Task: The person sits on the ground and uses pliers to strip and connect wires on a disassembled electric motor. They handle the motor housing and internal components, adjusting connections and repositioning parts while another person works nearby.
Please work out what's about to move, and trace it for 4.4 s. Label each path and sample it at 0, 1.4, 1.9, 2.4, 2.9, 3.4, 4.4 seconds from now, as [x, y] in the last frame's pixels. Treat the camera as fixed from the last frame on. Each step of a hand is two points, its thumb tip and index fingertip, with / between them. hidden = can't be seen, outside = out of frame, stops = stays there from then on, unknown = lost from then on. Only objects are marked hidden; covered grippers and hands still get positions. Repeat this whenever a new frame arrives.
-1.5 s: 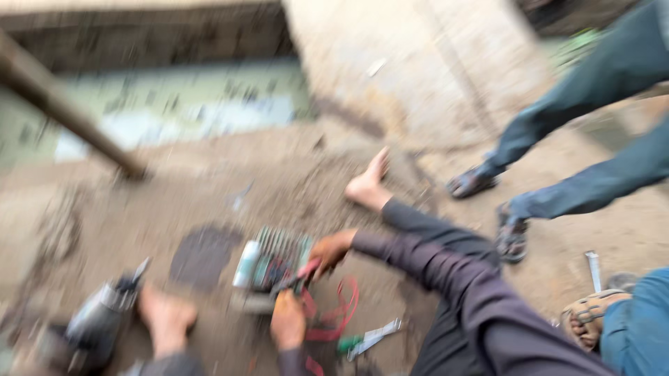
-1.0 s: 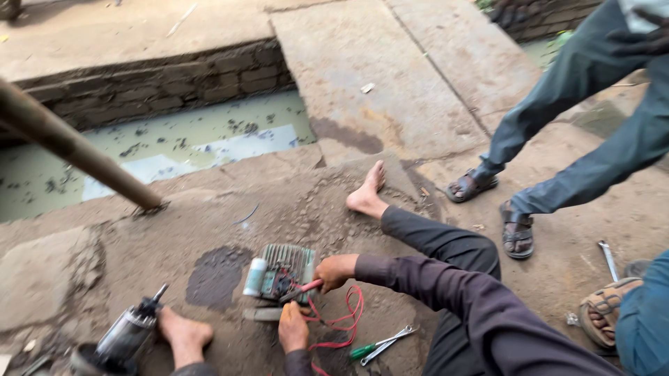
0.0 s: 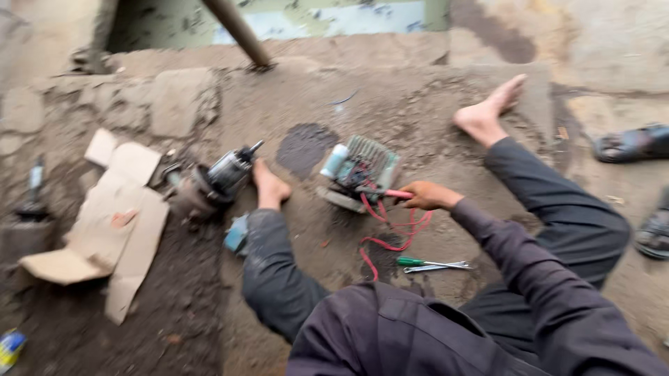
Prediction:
red-handled pliers: [385, 193] hidden hidden [388, 217] [371, 243] [381, 240] [402, 225]
long red wire: [395, 230] [395, 230] [395, 230] [395, 230] [377, 273] [376, 273] [438, 262]
left hand: [289, 151]/[282, 153] [363, 237]/[358, 231] [359, 250]/[350, 247] [358, 233]/[347, 226] [351, 245]/[347, 236] [359, 248]/[360, 234] [380, 241]/[383, 241]

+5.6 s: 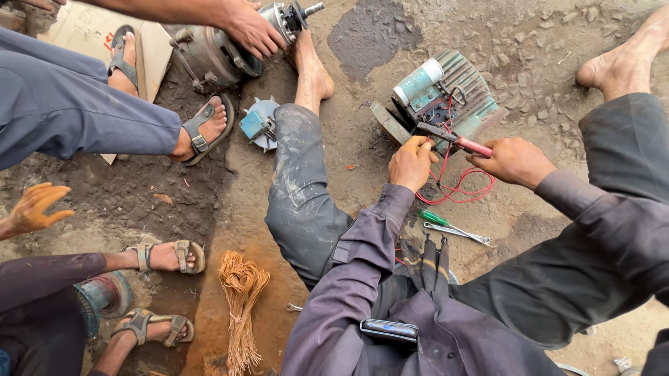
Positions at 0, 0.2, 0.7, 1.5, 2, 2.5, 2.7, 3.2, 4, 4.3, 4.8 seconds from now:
red-handled pliers: [456, 141] [454, 141] [458, 136] [432, 152] [488, 150] [516, 122] [512, 128] [504, 152] [489, 154] [483, 146] [469, 151]
long red wire: [460, 188] [455, 188] [455, 187] [439, 186] [449, 171] [455, 167] [455, 163] [428, 201] [464, 203] [463, 204] [460, 208]
left hand: [428, 143]/[430, 143] [425, 144]/[428, 144] [430, 141]/[430, 141] [408, 155]/[414, 159] [430, 160]/[415, 150] [451, 138]/[450, 134] [450, 130]/[455, 131] [423, 142]/[423, 133] [449, 150]/[458, 157] [448, 152]/[457, 159] [446, 158]/[453, 165]
right hand: [469, 160]/[478, 153] [467, 155]/[477, 150] [475, 152]/[465, 150] [453, 163]/[466, 148] [495, 176]/[483, 158] [513, 150]/[502, 132] [511, 155]/[501, 134] [509, 173]/[497, 152] [502, 170]/[492, 155] [497, 154]/[484, 144] [483, 159]/[472, 150]

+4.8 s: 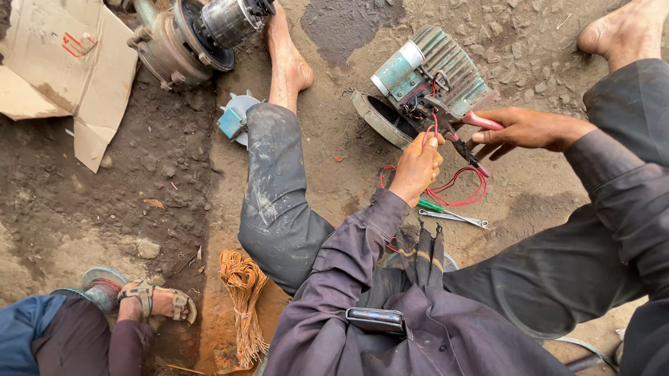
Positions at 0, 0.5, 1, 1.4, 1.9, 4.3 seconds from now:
red-handled pliers: [460, 127] [458, 132] [463, 122] [454, 135] [525, 128] [531, 133]
long red wire: [452, 190] [449, 190] [449, 190] [448, 194] [423, 191] hidden
left hand: [434, 138]/[443, 144] [436, 139]/[446, 144] [436, 139]/[446, 145] [441, 158]/[448, 163] [413, 168]/[414, 166] unknown
right hand: [474, 136]/[464, 125] [468, 149]/[455, 135] [472, 136]/[475, 142] [473, 142]/[494, 133] [525, 153]/[532, 146] [511, 143]/[524, 159]

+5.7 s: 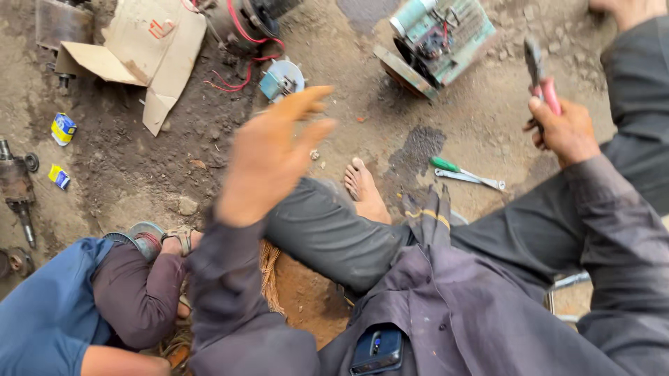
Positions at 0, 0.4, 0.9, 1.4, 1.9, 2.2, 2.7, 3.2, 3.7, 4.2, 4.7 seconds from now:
red-handled pliers: [540, 86] [508, 116] [480, 122] [477, 124] [484, 117] [483, 120] [477, 129] [472, 132] [470, 141] stops
left hand: [324, 129]/[318, 95] [400, 95]/[390, 64] [419, 96]/[413, 71] [414, 87]/[414, 71] [405, 82]/[380, 61] [407, 104]/[374, 71] [418, 92]/[409, 84] [411, 98]/[405, 100] [400, 95]/[396, 96] [402, 111]/[399, 92] [406, 105]/[405, 91]
right hand: [533, 106]/[531, 114] [507, 142]/[515, 140] [477, 150]/[478, 142] [473, 150]/[474, 143] [479, 146]/[480, 136] [478, 149]/[479, 139] [472, 156]/[474, 146] [468, 160]/[468, 150] [466, 167]/[466, 158] stops

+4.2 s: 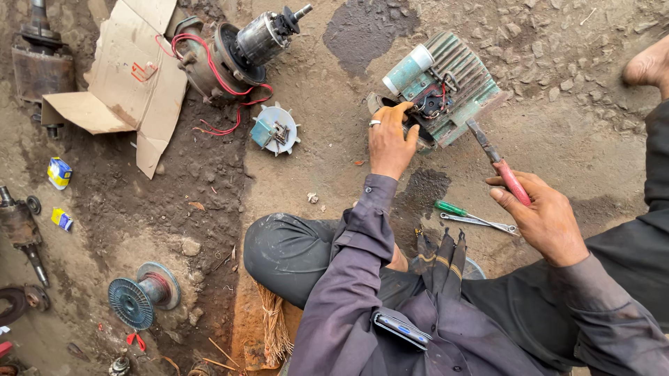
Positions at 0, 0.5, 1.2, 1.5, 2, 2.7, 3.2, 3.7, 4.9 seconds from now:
red-handled pliers: [498, 162] [493, 159] [491, 163] [488, 164] [475, 170] [458, 164] [450, 151] [449, 165] [496, 145]
left hand: [414, 126]/[409, 105] [419, 119]/[416, 104] [420, 113]/[407, 97] [444, 130]/[412, 99] [418, 126]/[419, 112] [418, 112]/[422, 110] [424, 113]/[421, 108] [410, 108]/[417, 102] [421, 112]/[421, 105]
right hand: [495, 193]/[495, 177] [492, 191]/[496, 176] [490, 193]/[494, 175] [488, 195]/[491, 178] [481, 201]/[481, 188] [465, 194]/[456, 174] [456, 181]/[448, 163] [457, 199]/[446, 178] [493, 182]/[488, 157]

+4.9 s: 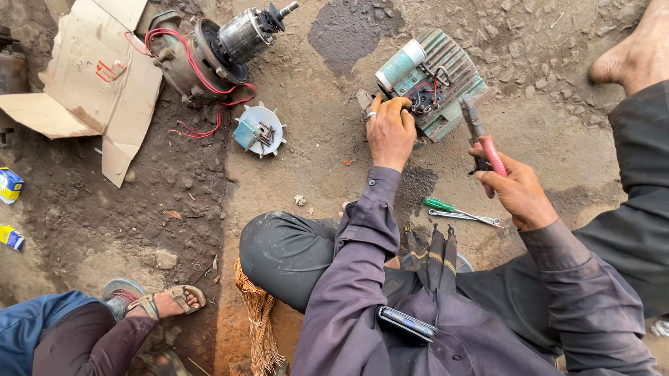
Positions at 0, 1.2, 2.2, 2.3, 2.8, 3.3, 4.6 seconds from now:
red-handled pliers: [480, 140] [454, 142] [468, 145] stops
left hand: [405, 110]/[405, 103] [417, 103]/[413, 104] [405, 105]/[400, 104] [405, 105]/[400, 104] [407, 105]/[401, 104] [406, 104]/[402, 102] [410, 122]/[411, 114]
right hand: [478, 176]/[472, 152] [459, 175]/[447, 154] [472, 182]/[462, 159] [470, 182]/[461, 158] stops

